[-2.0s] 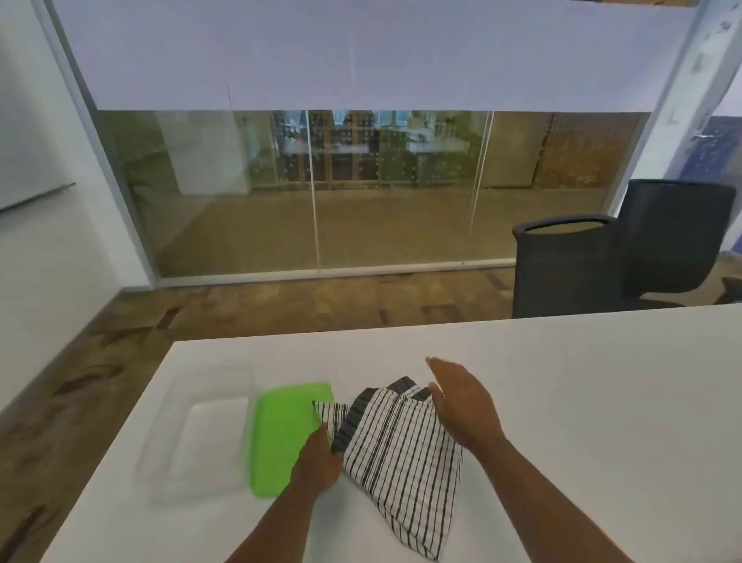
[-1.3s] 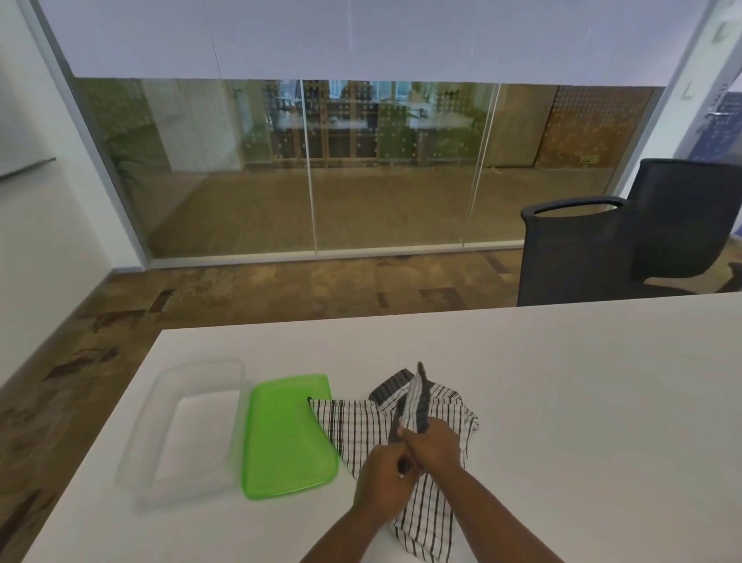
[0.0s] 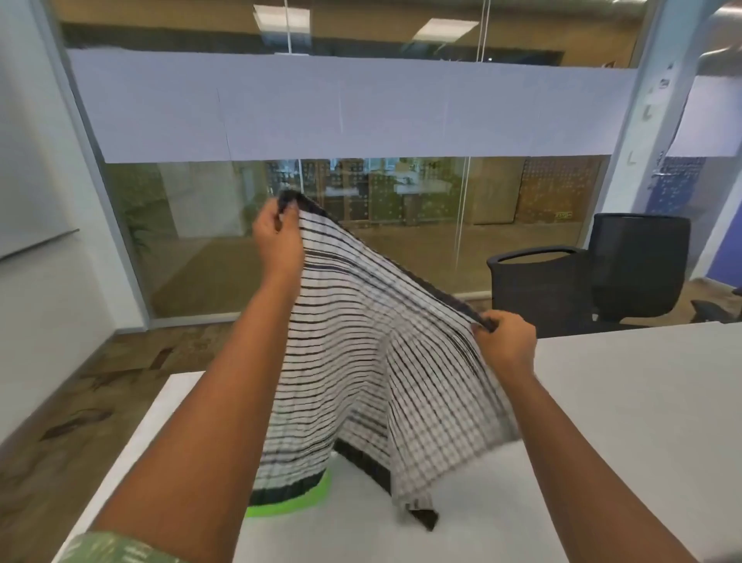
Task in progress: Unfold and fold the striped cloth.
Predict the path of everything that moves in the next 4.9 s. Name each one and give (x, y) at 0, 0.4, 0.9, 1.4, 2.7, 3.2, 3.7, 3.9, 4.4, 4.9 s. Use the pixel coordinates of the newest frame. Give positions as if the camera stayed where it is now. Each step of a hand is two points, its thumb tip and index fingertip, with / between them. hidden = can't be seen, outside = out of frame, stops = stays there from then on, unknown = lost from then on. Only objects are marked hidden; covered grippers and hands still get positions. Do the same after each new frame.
black and white striped cloth: (371, 366) (330, 386) (368, 438) (372, 452) (337, 390) (326, 362) (363, 385) (373, 396) (395, 309) (392, 478)
left hand: (294, 202)/(301, 199) (210, 221)/(220, 221) (307, 293)/(308, 300) (382, 292)/(390, 310) (306, 216)/(312, 213) (292, 225)/(293, 220) (309, 249)/(309, 246) (323, 269)/(320, 271) (331, 259)/(336, 254) (322, 451)/(324, 444)
right hand: (479, 324)/(475, 324) (496, 337)/(498, 331) (468, 308)/(470, 311) (388, 306)/(378, 288) (388, 323)/(371, 328) (426, 271)/(438, 273) (436, 281)/(461, 285) (444, 281)/(463, 282) (469, 274)/(484, 261) (473, 463)/(452, 442)

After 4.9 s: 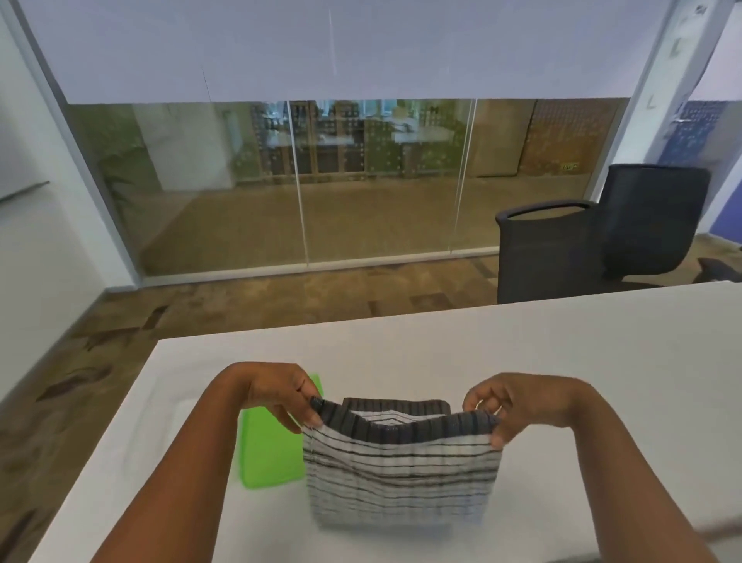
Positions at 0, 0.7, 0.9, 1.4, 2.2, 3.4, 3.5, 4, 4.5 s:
left hand: (321, 436)/(324, 428) (340, 395)/(339, 382) (347, 430)/(355, 414) (374, 512)/(373, 465) (348, 455)/(371, 488) (338, 456)/(338, 460) (337, 456)/(336, 463) (335, 454)/(336, 469) (337, 460)/(334, 473)
right hand: (489, 447)/(466, 425) (440, 381)/(455, 381) (414, 435)/(419, 407) (419, 493)/(425, 450) (417, 484)/(415, 489) (442, 411)/(447, 408) (441, 409)/(446, 399) (381, 489)/(379, 451) (436, 449)/(470, 421)

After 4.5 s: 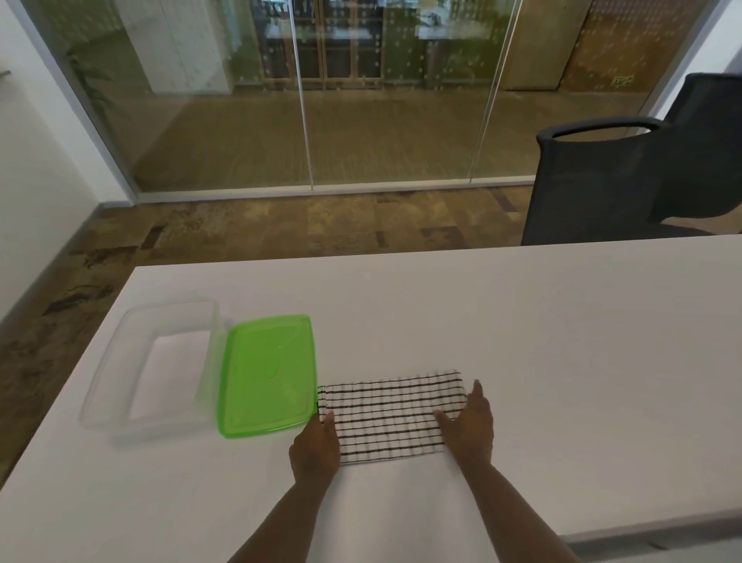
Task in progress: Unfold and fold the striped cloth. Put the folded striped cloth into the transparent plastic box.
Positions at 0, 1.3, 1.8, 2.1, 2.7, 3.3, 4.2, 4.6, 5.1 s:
black and white striped cloth: (392, 418) (380, 419) (374, 432) (376, 408) (371, 405) (372, 381) (383, 400) (364, 400) (345, 386)
left hand: (325, 414)/(322, 425) (372, 400)/(348, 379) (351, 369)/(379, 393) (356, 395)/(369, 398) (339, 406)/(348, 404) (347, 353)/(374, 367) (343, 349)/(361, 354) (326, 367)/(312, 339) (192, 447)/(175, 386)
right hand: (436, 410)/(478, 382) (383, 473)/(371, 455) (365, 419)/(357, 408) (357, 368)/(358, 354) (386, 392)/(416, 385) (388, 360)/(383, 356) (404, 351)/(400, 370) (376, 378)/(379, 373) (358, 363)/(363, 362)

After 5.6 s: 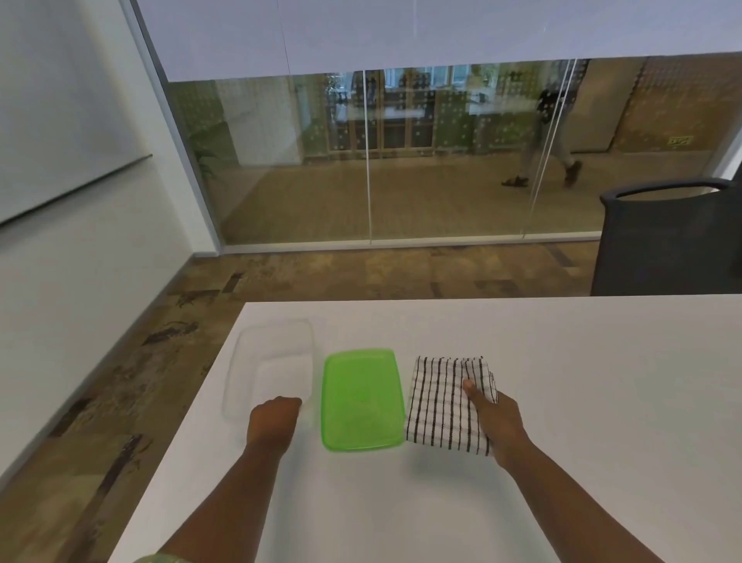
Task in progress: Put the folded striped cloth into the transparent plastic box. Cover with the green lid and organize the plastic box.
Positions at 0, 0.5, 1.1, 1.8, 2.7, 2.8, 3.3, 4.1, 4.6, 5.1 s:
black and white striped cloth: (450, 403) (492, 357) (500, 381) (458, 409) stops
transparent plastic box: (271, 371) (371, 362) (479, 405) (480, 391) (498, 399) stops
green plastic lid: (363, 399) (363, 399) (363, 399) (363, 399) (363, 399) (360, 398) (364, 392) (436, 317) (463, 307) (472, 385)
left hand: (290, 407)/(293, 405) (388, 422)/(383, 436) (482, 494)/(490, 482) (491, 529)/(492, 500) (396, 443)/(396, 413) (390, 500)/(380, 440) (385, 441)/(392, 423) (447, 290)/(445, 285) (410, 284)/(390, 266) (436, 371)/(417, 352)
right hand: (464, 381)/(465, 385) (521, 342)/(525, 346) (517, 358)/(520, 361) (473, 400)/(489, 379) (519, 412)/(517, 403) (521, 414)/(517, 402) (519, 412)/(518, 398) (485, 328)/(494, 287) (522, 308)/(510, 294) (511, 369)/(523, 355)

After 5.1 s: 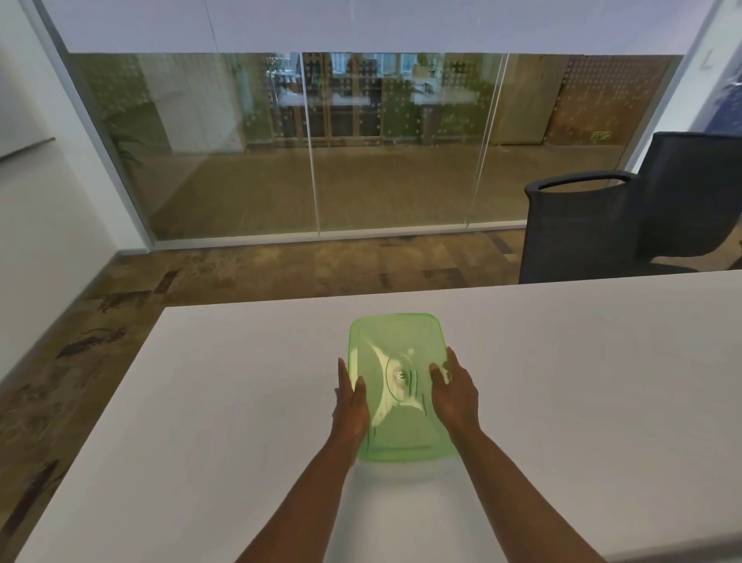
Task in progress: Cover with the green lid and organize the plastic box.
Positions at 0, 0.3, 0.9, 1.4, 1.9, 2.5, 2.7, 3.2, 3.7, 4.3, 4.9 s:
black and white striped cloth: (396, 407) (396, 407) (396, 407) (396, 407) (389, 412) (382, 423) (382, 422) (385, 425) (386, 425) (387, 408) (389, 403)
transparent plastic box: (403, 435) (403, 435) (393, 394) (394, 394) (392, 398) (390, 402) (391, 401) (396, 400) (401, 393) (398, 398) (392, 418)
green plastic lid: (399, 383) (399, 406) (397, 401) (395, 403) (390, 413) (385, 425) (386, 425) (383, 427) (386, 417) (389, 412) (390, 404)
left hand: (360, 373)/(343, 354) (360, 391)/(343, 379) (359, 383)/(346, 383) (361, 388)/(352, 408) (344, 375)/(341, 399) (322, 363)/(329, 388) (327, 360)/(329, 385) (395, 350)/(380, 359) (383, 353)/(357, 335) (362, 392)/(343, 370) (349, 393)/(373, 396)
right hand: (434, 366)/(448, 349) (421, 388)/(442, 376) (421, 378)/(446, 371) (422, 377)/(445, 387) (427, 374)/(437, 397) (417, 375)/(427, 400) (417, 375)/(427, 399) (416, 375)/(427, 398) (424, 375)/(437, 397) (430, 377)/(431, 398) (436, 410)/(422, 402)

